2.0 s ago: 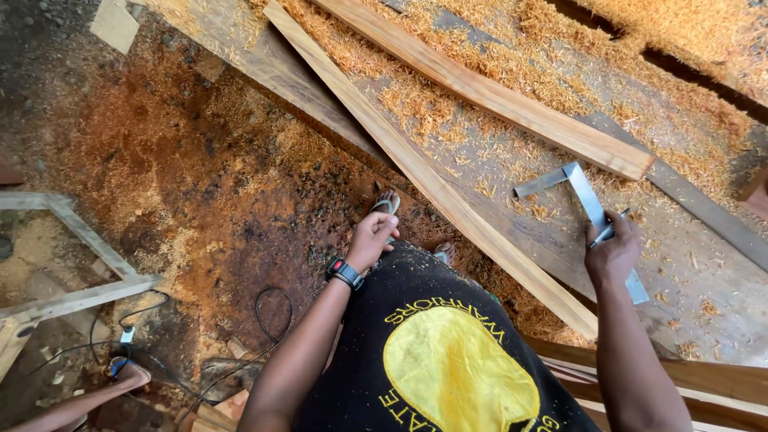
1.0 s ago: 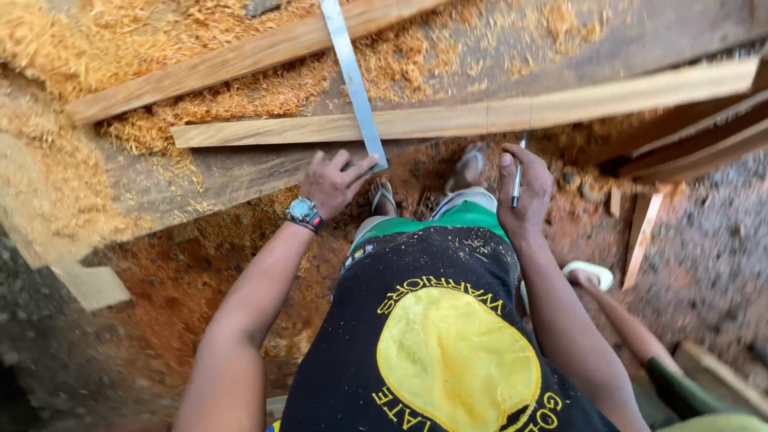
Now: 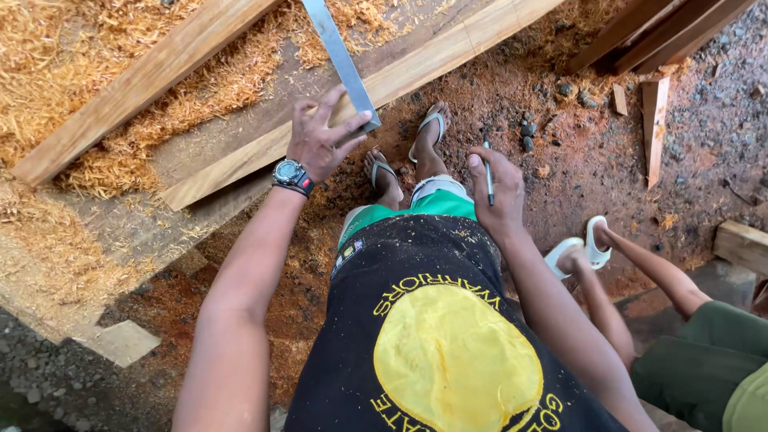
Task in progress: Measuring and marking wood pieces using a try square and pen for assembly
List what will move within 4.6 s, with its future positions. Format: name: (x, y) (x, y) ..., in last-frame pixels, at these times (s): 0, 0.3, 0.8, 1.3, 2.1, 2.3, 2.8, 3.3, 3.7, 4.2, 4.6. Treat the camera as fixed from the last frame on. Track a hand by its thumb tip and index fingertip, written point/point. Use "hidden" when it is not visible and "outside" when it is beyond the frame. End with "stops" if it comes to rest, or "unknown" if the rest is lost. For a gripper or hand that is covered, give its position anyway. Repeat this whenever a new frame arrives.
metal try square: (341, 58) (344, 65) (347, 66) (346, 66) (346, 64) (342, 61) (343, 61) (382, 42) stops
ballpoint pen: (488, 174) (478, 173) (478, 176) (476, 179) (433, 130) (404, 110) (410, 124) (474, 149) (483, 145) (472, 116) (439, 90)
long pale curved wood strip: (384, 86) (380, 89) (380, 87) (381, 87) (379, 86) (378, 81) (381, 84) (415, 69) (414, 66) (414, 67) (417, 60)
left hand: (364, 140)/(367, 114) (366, 138)/(369, 112) (366, 138)/(370, 111) (368, 137)/(370, 111) (365, 135)/(368, 110) (364, 135)/(367, 109) (364, 134)/(368, 110) (399, 120)/(404, 94) stops
right hand: (474, 161)/(468, 152) (463, 161)/(458, 153) (464, 163)/(459, 156) (464, 161)/(453, 154) (424, 122)/(415, 108) (394, 107)/(388, 96) (395, 115)/(391, 120) (464, 139)/(455, 137) (474, 134)/(464, 134) (462, 106)/(453, 99) (427, 82)/(420, 76)

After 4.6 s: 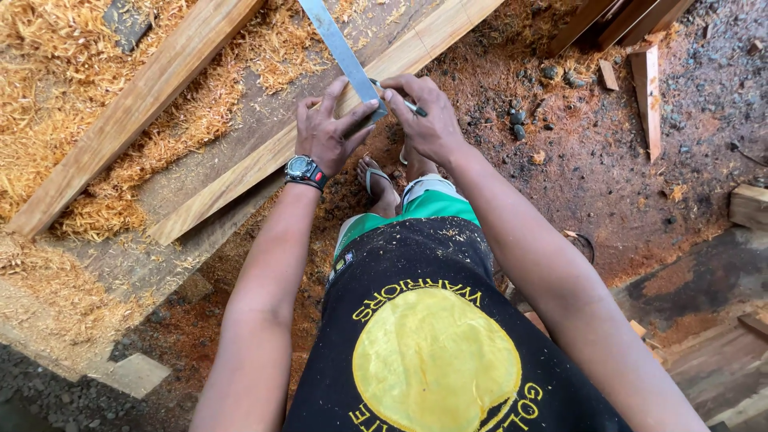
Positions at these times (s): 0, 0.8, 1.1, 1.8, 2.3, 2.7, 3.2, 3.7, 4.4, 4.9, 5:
metal try square: (346, 58) (187, 173) (180, 223) (208, 161) (221, 161) (226, 173) (217, 174) stops
ballpoint pen: (401, 98) (372, 43) (385, 5) (189, 164) (178, 218) (189, 220) (197, 222) (198, 225) (205, 220) stops
long pale curved wood strip: (379, 70) (365, 91) (371, 72) (291, 186) (290, 195) (284, 210) stops
left hand: (371, 127)/(375, 102) (216, 240)/(225, 239) (249, 252)/(260, 247) (269, 191)/(278, 173) (276, 183)/(281, 169) (271, 190)/(283, 176) (266, 197)/(278, 182) stops
right hand: (387, 93)/(381, 87) (395, 96)/(365, 63) (417, 60)/(387, 30) (186, 177)/(216, 178) (190, 238)/(200, 223) (201, 240)/(211, 222) (211, 240)/(219, 226) (215, 245)/(222, 230) (220, 238)/(225, 224) stops

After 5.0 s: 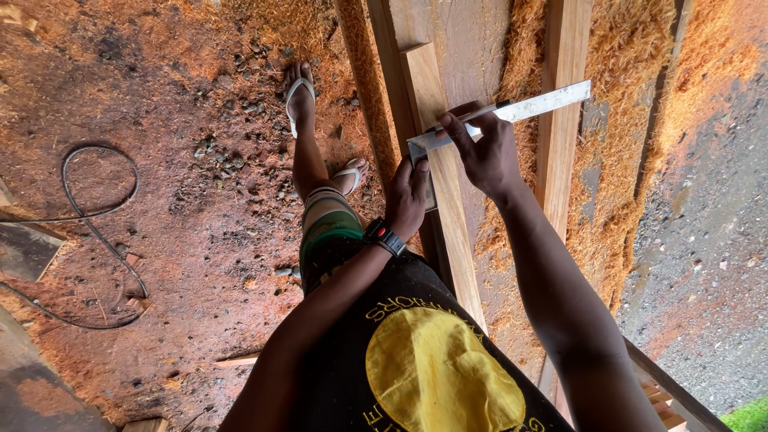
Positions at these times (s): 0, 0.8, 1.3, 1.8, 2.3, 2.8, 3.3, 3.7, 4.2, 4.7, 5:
metal try square: (478, 125) (477, 124) (481, 125) (482, 108) (472, 75) (472, 76) (473, 75) (471, 74) (477, 72) (472, 79) outside
ballpoint pen: (469, 116) (467, 116) (479, 116) (482, 90) (465, 55) (464, 57) (464, 58) (460, 58) (474, 51) (533, 59) (533, 185)
long pale curved wood strip: (455, 234) (455, 235) (455, 237) (455, 235) (454, 219) (455, 222) (454, 223) (454, 223) (453, 224) (443, 225) (421, 250)
left hand: (425, 159)/(428, 162) (424, 158)/(429, 162) (424, 161)/(427, 160) (420, 148)/(425, 152) (414, 115)/(417, 126) (414, 115)/(415, 127) (413, 116)/(416, 124) (412, 114)/(417, 121) (413, 116)/(417, 120) (411, 119)/(414, 128) (391, 45)/(392, 49)
right hand: (442, 115)/(442, 119) (439, 114)/(440, 118) (451, 118)/(449, 119) (455, 84)/(452, 90) (434, 49)/(433, 58) (434, 51)/(432, 60) (433, 52)/(431, 64) (431, 53)/(431, 67) (441, 55)/(440, 67) (501, 53)/(492, 73) (525, 185)/(514, 204)

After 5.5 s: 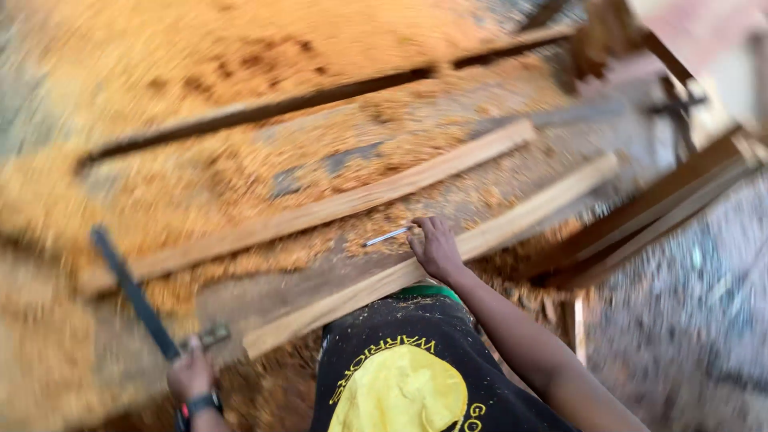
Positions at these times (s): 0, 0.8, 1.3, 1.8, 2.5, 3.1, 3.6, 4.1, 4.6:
ballpoint pen: (388, 236) (368, 230) stops
long pale curved wood strip: (450, 254) (467, 228) (433, 236) (422, 241) (429, 235) (436, 233) (602, 171) stops
wooden marking gauge: (676, 106) (676, 106) (667, 96) (639, 115) (619, 193) (597, 206) (581, 181) (579, 176) (588, 189)
left hand: (193, 326)/(211, 350) (459, 258)/(449, 228) (430, 255)/(425, 227) (418, 260)/(412, 231) (416, 258)/(411, 232) (424, 257)/(412, 232) (605, 200)/(569, 177) (595, 192)/(553, 172) (565, 119)/(572, 156)
right hand: (408, 237)/(412, 222) (598, 170)/(594, 176) (651, 115)/(686, 110) (616, 135)/(629, 136) (592, 210)/(599, 215) (579, 226)/(581, 230) (569, 205)/(567, 207) (581, 193)/(570, 201) (593, 197)/(583, 191)

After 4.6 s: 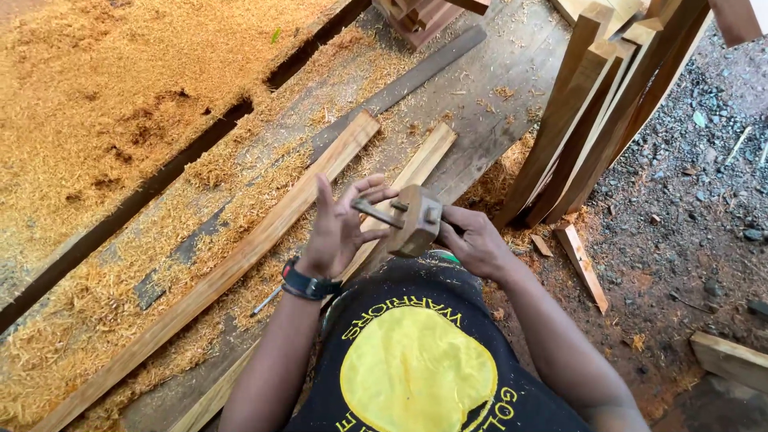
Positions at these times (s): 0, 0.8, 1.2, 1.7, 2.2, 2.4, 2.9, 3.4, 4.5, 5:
wooden marking gauge: (414, 221) (454, 204) (541, 201) (505, 176) (460, 123) (474, 117) (465, 128) stops
short reddish wood board: (468, 5) (468, 5) outside (347, 16) (321, 205) (343, 216) (354, 260) (313, 222) (308, 235) (283, 251)
left hand: (323, 182)/(391, 183) (435, 173)/(444, 162) outside (311, 44)/(302, 76) (333, 233)/(318, 243) (346, 247)/(330, 241) (360, 302)/(358, 280) (311, 257)/(288, 233) outside (47, 426)/(36, 423)
right hand: (430, 221)/(422, 213) (439, 221)/(454, 180) (524, 221)/(539, 184) (483, 197)/(501, 150) (443, 136)/(466, 104) (454, 124)/(480, 99) (475, 142)/(501, 112) (338, 231)/(317, 164) (315, 278)/(337, 257) (287, 275)/(271, 264)

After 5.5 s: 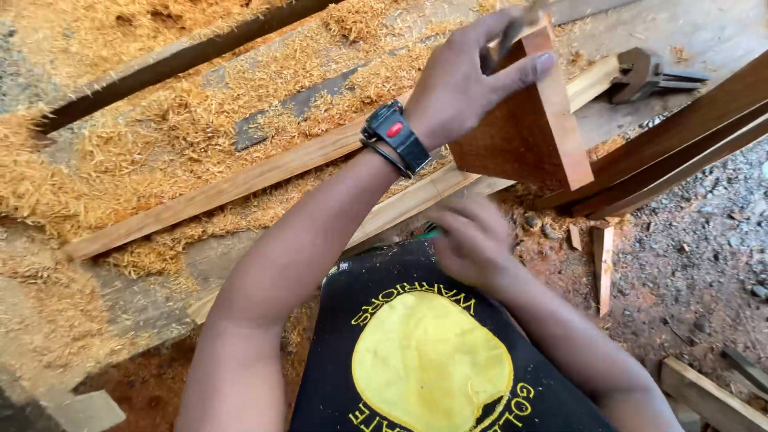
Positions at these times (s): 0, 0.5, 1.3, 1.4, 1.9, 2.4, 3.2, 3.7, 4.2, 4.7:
metal try square: (502, 42) outside (374, 160) (365, 165) (365, 167) (366, 166) (368, 166) (355, 171) stops
ballpoint pen: hidden hidden (631, 129) (616, 107) (597, 101) (597, 104) (708, 98) (663, 130) (638, 147) (638, 147)
short reddish wood board: (534, 120) (549, 121) (537, 122) (540, 123) (540, 119) (539, 116) (554, 113) stops
left hand: (552, 62)/(538, 17) (537, 42)/outside (516, 116)/(512, 80) (522, 118)/(519, 81) (522, 105)/(516, 81) (525, 108)/(515, 85) (530, 107)/(517, 83) (530, 115)/(510, 92) (531, 116)/(507, 97) (533, 116)/(507, 100)
right hand: (446, 221)/(434, 209) (383, 171)/(374, 168) (568, 152)/(589, 118) (546, 147)/(576, 92) (533, 142)/(557, 85) (534, 140)/(553, 88) (698, 67)/(634, 63) (615, 101)/(604, 88) (587, 109)/(587, 98) (585, 107)/(589, 101)

